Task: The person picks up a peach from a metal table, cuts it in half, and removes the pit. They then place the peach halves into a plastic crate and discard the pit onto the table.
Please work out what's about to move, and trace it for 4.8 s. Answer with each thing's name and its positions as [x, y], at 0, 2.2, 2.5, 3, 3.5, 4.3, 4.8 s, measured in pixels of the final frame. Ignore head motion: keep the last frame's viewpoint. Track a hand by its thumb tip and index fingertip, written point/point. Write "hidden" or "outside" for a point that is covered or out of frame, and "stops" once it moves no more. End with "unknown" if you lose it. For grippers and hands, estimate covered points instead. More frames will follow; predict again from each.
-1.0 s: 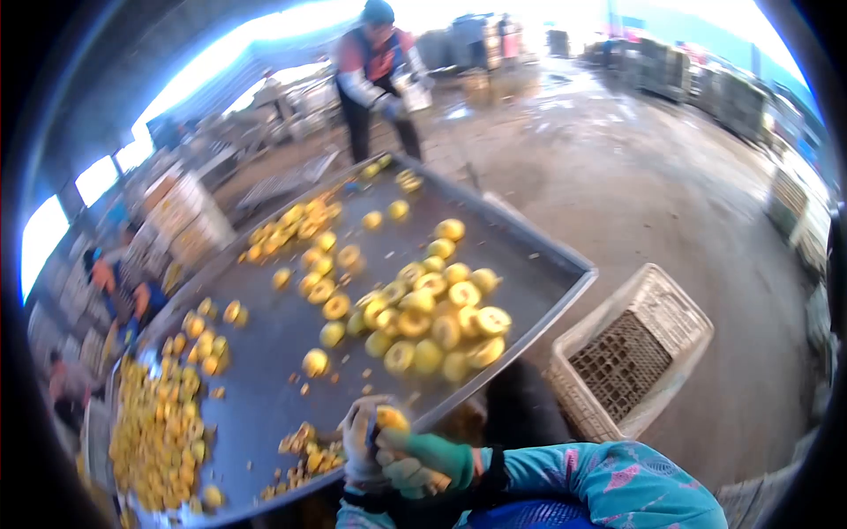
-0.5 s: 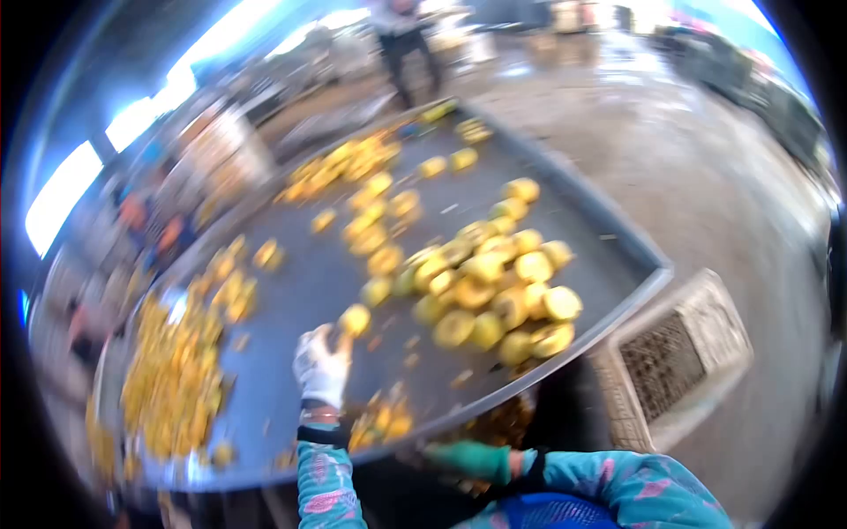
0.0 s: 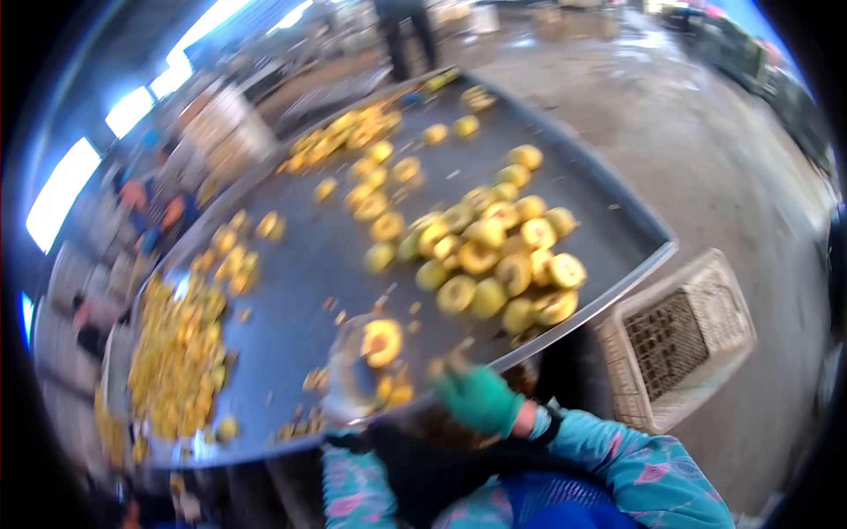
wooden-handled pitting knife: [443, 370] [643, 187] [539, 301] [451, 385] [449, 450] [483, 368] [487, 392]
yellow peach half: [457, 294] [391, 370] [390, 353] [438, 366] [423, 396] hidden hidden
yellow peach half: [431, 275] [431, 275] [431, 275] [431, 275] [431, 275] [413, 333] [450, 379]
left hand: [385, 339]/[382, 318] [402, 368]/[383, 350] [391, 356]/[392, 339] [406, 361]/[419, 349] [393, 392]/[407, 381] [406, 321]/[412, 307] [439, 374]/[436, 354]
right hand: [434, 380]/[442, 372] [676, 165]/[637, 166] [561, 282]/[542, 286] [443, 394]/[460, 386] [425, 419]/[422, 445] [476, 369]/[474, 369] [441, 419]/[449, 406]

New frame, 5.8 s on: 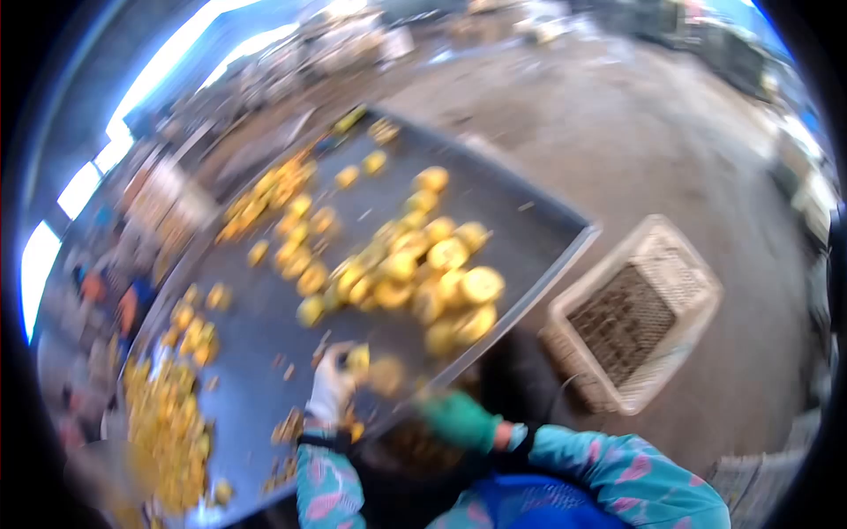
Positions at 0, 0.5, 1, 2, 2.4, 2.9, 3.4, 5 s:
wooden-handled pitting knife: [421, 394] [364, 414] hidden hidden hidden [402, 471] [418, 462] [425, 289]
yellow peach half: [357, 360] [352, 400] [368, 397] [362, 404] [376, 401] [374, 421] hidden hidden
left hand: [368, 377]/[357, 346] [329, 404]/[333, 391] [353, 399]/[349, 385] [349, 398]/[343, 388] [357, 388]/[362, 384] [345, 410]/[371, 406] [342, 396]/[330, 387] [258, 403]/[237, 388]
right hand: [414, 401]/[418, 404] [363, 425]/[380, 416] [372, 420]/[377, 417] [367, 417]/[363, 422] [371, 419]/[372, 435] [364, 437]/[378, 464] [406, 444]/[413, 463] [441, 264]/[440, 252]

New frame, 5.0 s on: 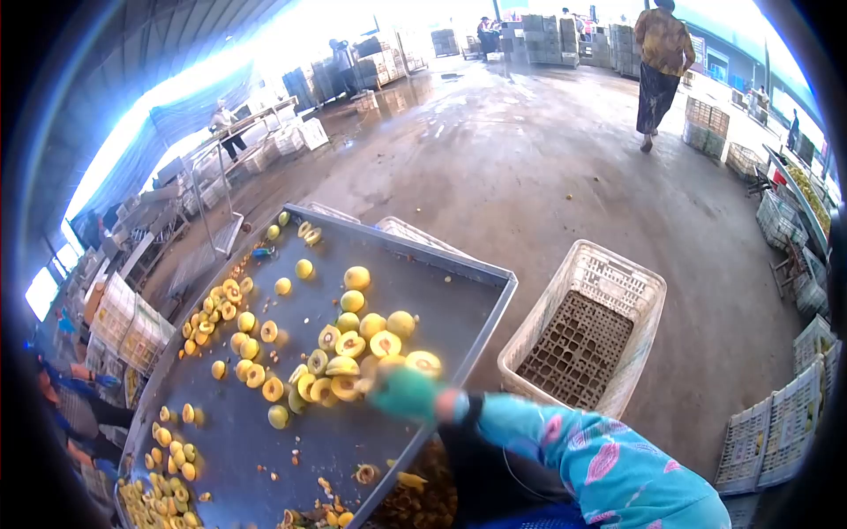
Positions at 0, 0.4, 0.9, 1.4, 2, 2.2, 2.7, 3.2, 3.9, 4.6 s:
wooden-handled pitting knife: [365, 384] [407, 280] [377, 361] [330, 495] outside outside outside [329, 523] outside [348, 526]
yellow peach half: hidden hidden [323, 419] [299, 499] [341, 519] outside hidden hidden hidden hidden
yellow peach half: hidden hidden hidden hidden [282, 515] [282, 515] [294, 520] [306, 524] outside hidden
yellow peach half: hidden hidden [305, 384] [306, 426] stops
left hand: [251, 504]/[229, 494] [233, 402]/[230, 409] [314, 433]/[303, 421] [289, 494]/[290, 483] [311, 520]/[318, 510] [313, 526]/[318, 516] [297, 487]/[274, 487] [292, 526]/[292, 502] outside [320, 511]/[309, 502]
right hand: [372, 359]/[370, 348] [401, 289]/[402, 279] [349, 384]/[346, 378] [337, 502]/[336, 493] outside outside outside outside/[345, 525] outside [350, 528]/[359, 524]

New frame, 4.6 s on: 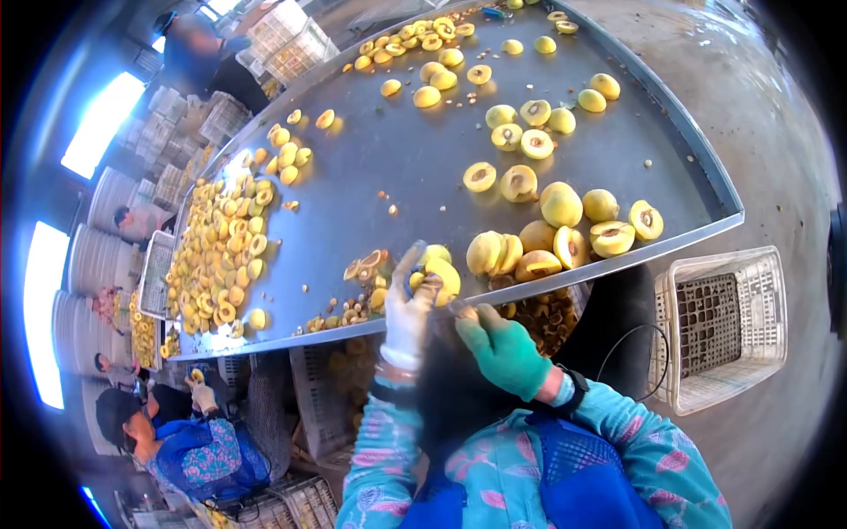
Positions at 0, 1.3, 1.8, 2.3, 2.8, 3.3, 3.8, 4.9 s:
wooden-handled pitting knife: [462, 312] [450, 330] [459, 387] [475, 361] [467, 297] [480, 274] [476, 307] [467, 372]
yellow peach half: [441, 280] [455, 310] [459, 314] hidden hidden hidden hidden hidden
greenish peach half: [437, 257] [437, 257] [437, 257] [441, 260] [456, 287] [456, 285] [463, 297] [373, 357]
left hand: [435, 275]/[429, 258] [426, 298]/[441, 290] [426, 302]/[444, 295] [445, 264]/[430, 238] [434, 263]/[452, 253] [446, 275]/[446, 253] [441, 278]/[449, 269] [379, 335]/[373, 326]
right hand: [467, 317]/[472, 317] [449, 339]/[448, 338] [448, 336]/[442, 358] [467, 330]/[456, 354] [464, 310]/[473, 304] [473, 285]/[478, 280] [472, 317]/[482, 318] [465, 334]/[457, 365]

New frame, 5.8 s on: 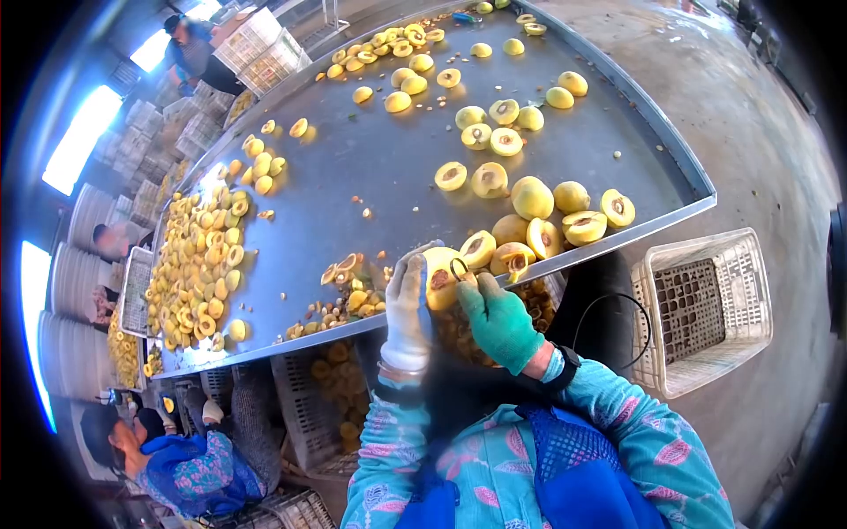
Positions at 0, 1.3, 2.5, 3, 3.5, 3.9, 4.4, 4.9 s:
wooden-handled pitting knife: [463, 275] [461, 351] [471, 348] [444, 361] [442, 362] [443, 326] [443, 290] [449, 307]
yellow peach half: [443, 275] [457, 282] [455, 284] [426, 295] [417, 293] hidden hidden hidden
yellow peach half: [476, 249] [476, 249] [476, 249] [476, 249] [476, 249] [476, 249] [431, 267] [446, 286]
left hand: [420, 259]/[435, 245] [442, 271]/[436, 257] [435, 262]/[448, 259] [396, 274]/[416, 267] [391, 296]/[383, 281] [463, 242]/[450, 212] [425, 262]/[419, 248] [432, 268]/[425, 267]
right hand: [458, 287]/[471, 292] [454, 301]/[448, 331] [455, 292]/[453, 327] [418, 306]/[422, 344] [420, 311]/[425, 343] [474, 332]/[469, 351] [439, 302]/[456, 300] [446, 309]/[442, 309]

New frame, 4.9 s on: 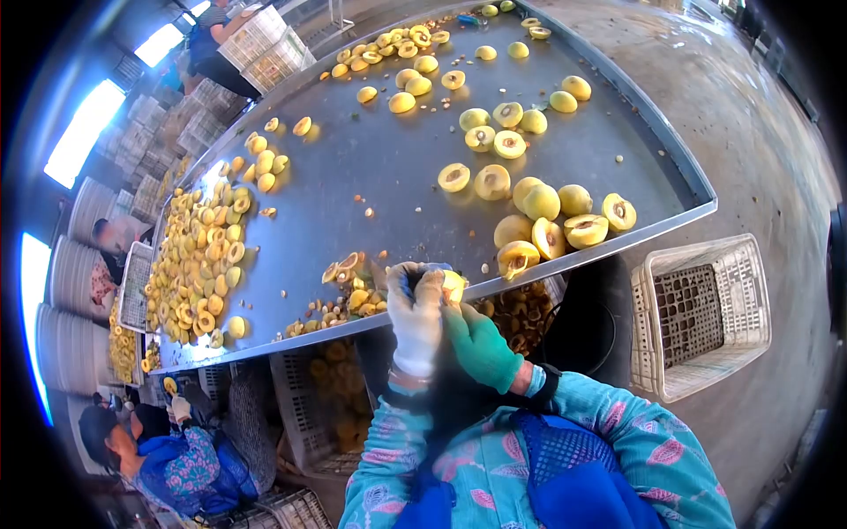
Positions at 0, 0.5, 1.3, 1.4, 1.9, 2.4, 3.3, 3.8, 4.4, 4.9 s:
wooden-handled pitting knife: [451, 307] [451, 368] [520, 287] [488, 278] [459, 290] [451, 312] [505, 255] [450, 278] [453, 350] [433, 365]
yellow peach half: [449, 286] [442, 313] hidden hidden hidden hidden hidden hidden hidden hidden
yellow peach half: [517, 258] [517, 258] [473, 236] [450, 254] [447, 271] [450, 290] hidden hidden hidden hidden
yellow peach half: [453, 177] [453, 177] [453, 177] [453, 177] [453, 177] [453, 177] [456, 197] [442, 262] [446, 292] [391, 312]
left hand: [435, 268]/[428, 267] [420, 289]/[436, 287] [484, 242]/[482, 217] [451, 244]/[456, 223] [426, 258]/[434, 247] [428, 273]/[439, 263] [467, 194]/[458, 175] [418, 243]/[429, 237] [430, 268]/[442, 265] [369, 299]/[391, 294]
right hand: [448, 309]/[444, 309] [437, 327]/[434, 361] [514, 293]/[513, 300] [488, 285]/[495, 286] [452, 297]/[461, 301] [445, 312]/[440, 332] [498, 254]/[492, 263] [444, 290]/[456, 289] [442, 311]/[432, 333] [428, 325]/[424, 363]

